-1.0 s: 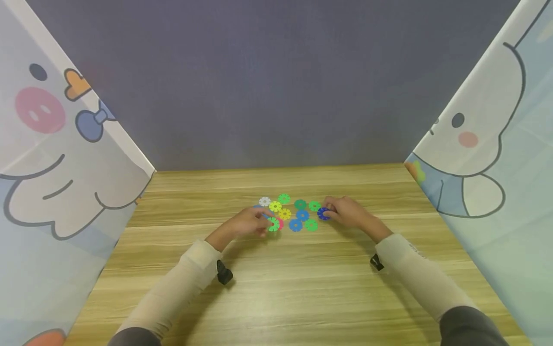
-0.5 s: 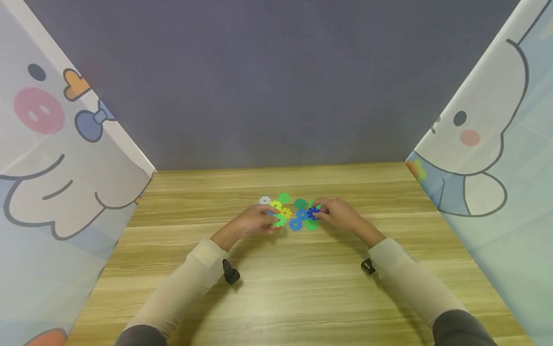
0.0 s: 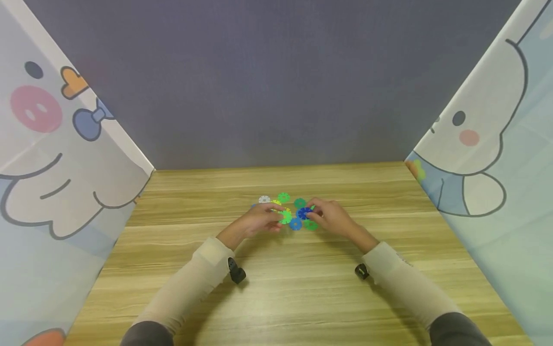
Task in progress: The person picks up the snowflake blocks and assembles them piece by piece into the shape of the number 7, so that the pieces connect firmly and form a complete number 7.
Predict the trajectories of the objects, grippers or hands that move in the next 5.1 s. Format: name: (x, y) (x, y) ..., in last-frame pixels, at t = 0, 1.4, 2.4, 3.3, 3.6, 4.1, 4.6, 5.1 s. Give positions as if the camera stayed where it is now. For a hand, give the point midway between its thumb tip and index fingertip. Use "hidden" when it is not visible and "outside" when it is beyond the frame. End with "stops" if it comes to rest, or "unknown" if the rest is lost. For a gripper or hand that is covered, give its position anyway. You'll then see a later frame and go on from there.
dark blue snowflake block: (304, 213) (300, 214) (298, 214) (299, 212) (298, 212) (293, 213) stops
right hand: (306, 215) (299, 220) (297, 219) (299, 217) (299, 217) (305, 216) (313, 225) (313, 227)

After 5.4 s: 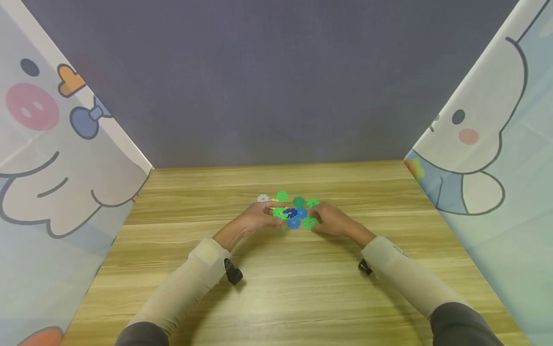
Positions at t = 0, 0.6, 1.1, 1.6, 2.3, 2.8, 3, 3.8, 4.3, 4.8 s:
right hand: (311, 226) (310, 223) (310, 221) (309, 221) (308, 213) (306, 214) (306, 214) (302, 216) stops

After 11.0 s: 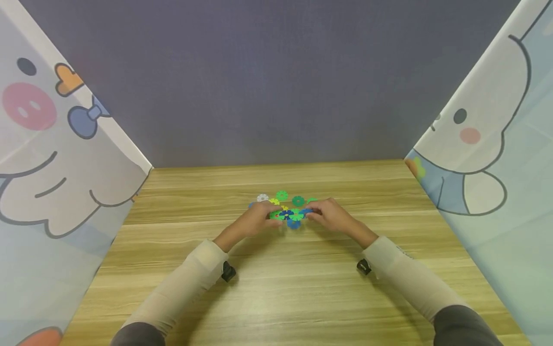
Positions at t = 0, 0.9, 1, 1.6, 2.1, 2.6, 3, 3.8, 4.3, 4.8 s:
right hand: (305, 218) (303, 218) (303, 219) (309, 212) (314, 204) stops

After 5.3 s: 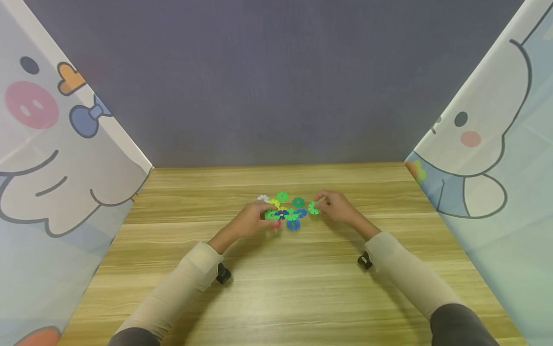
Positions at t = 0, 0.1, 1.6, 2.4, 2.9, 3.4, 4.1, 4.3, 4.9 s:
light green snowflake block: (271, 215) (271, 215) (273, 213) (272, 212) (272, 212) (271, 217) (270, 221) (269, 223) (266, 233)
dark blue snowflake block: (282, 214) (282, 214) (283, 211) (283, 210) (282, 210) (281, 214) (281, 218) (280, 219) (277, 227)
light green snowflake block: (292, 215) (292, 215) (293, 214) (293, 213) (293, 213) (291, 216) (290, 219) (288, 220) (285, 225)
light green snowflake block: (314, 209) (314, 209) (313, 213) (312, 212) (312, 212) (310, 214) (308, 215) (306, 216) (303, 218)
right hand: (315, 206) (315, 207) (313, 209) (311, 208) (311, 209) (309, 209) (306, 209) (304, 211) (300, 213)

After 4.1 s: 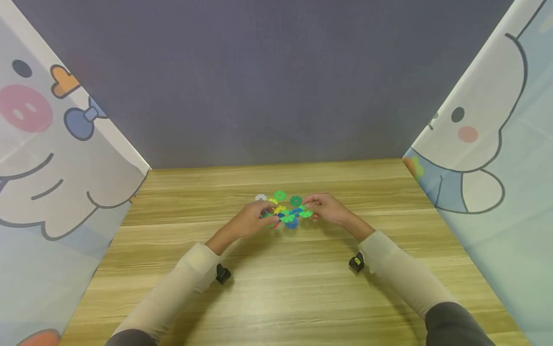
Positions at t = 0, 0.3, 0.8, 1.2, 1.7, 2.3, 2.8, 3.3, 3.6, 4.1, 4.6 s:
light green snowflake block: (268, 220) (267, 222) (264, 232) (262, 235) (259, 237) (255, 241) (260, 248) (255, 250) (257, 254) (264, 255) (267, 256)
dark blue snowflake block: (278, 217) (278, 218) (275, 227) (272, 228) (269, 231) (265, 233) (267, 240) (261, 240) (261, 241) (266, 244) (269, 244)
light green snowflake block: (288, 218) (286, 219) (283, 224) (281, 226) (278, 228) (275, 231) (276, 235) (268, 232) stops
blue snowflake block: (296, 211) (294, 213) (292, 217) (288, 217) (286, 220) (283, 224) (283, 225) (273, 223) stops
light green snowflake block: (306, 213) (303, 214) (301, 217) (297, 218) (295, 219) (292, 223) (291, 223) (279, 217) (274, 217) stops
left hand: (277, 215) (279, 215) (281, 218) (285, 218) (291, 216) (288, 219) (286, 222) (275, 218) (270, 217) stops
right hand: (304, 208) (301, 210) (298, 212) (294, 213) (293, 214) (291, 217) (287, 216) (291, 214) (292, 218) (290, 224) (290, 225)

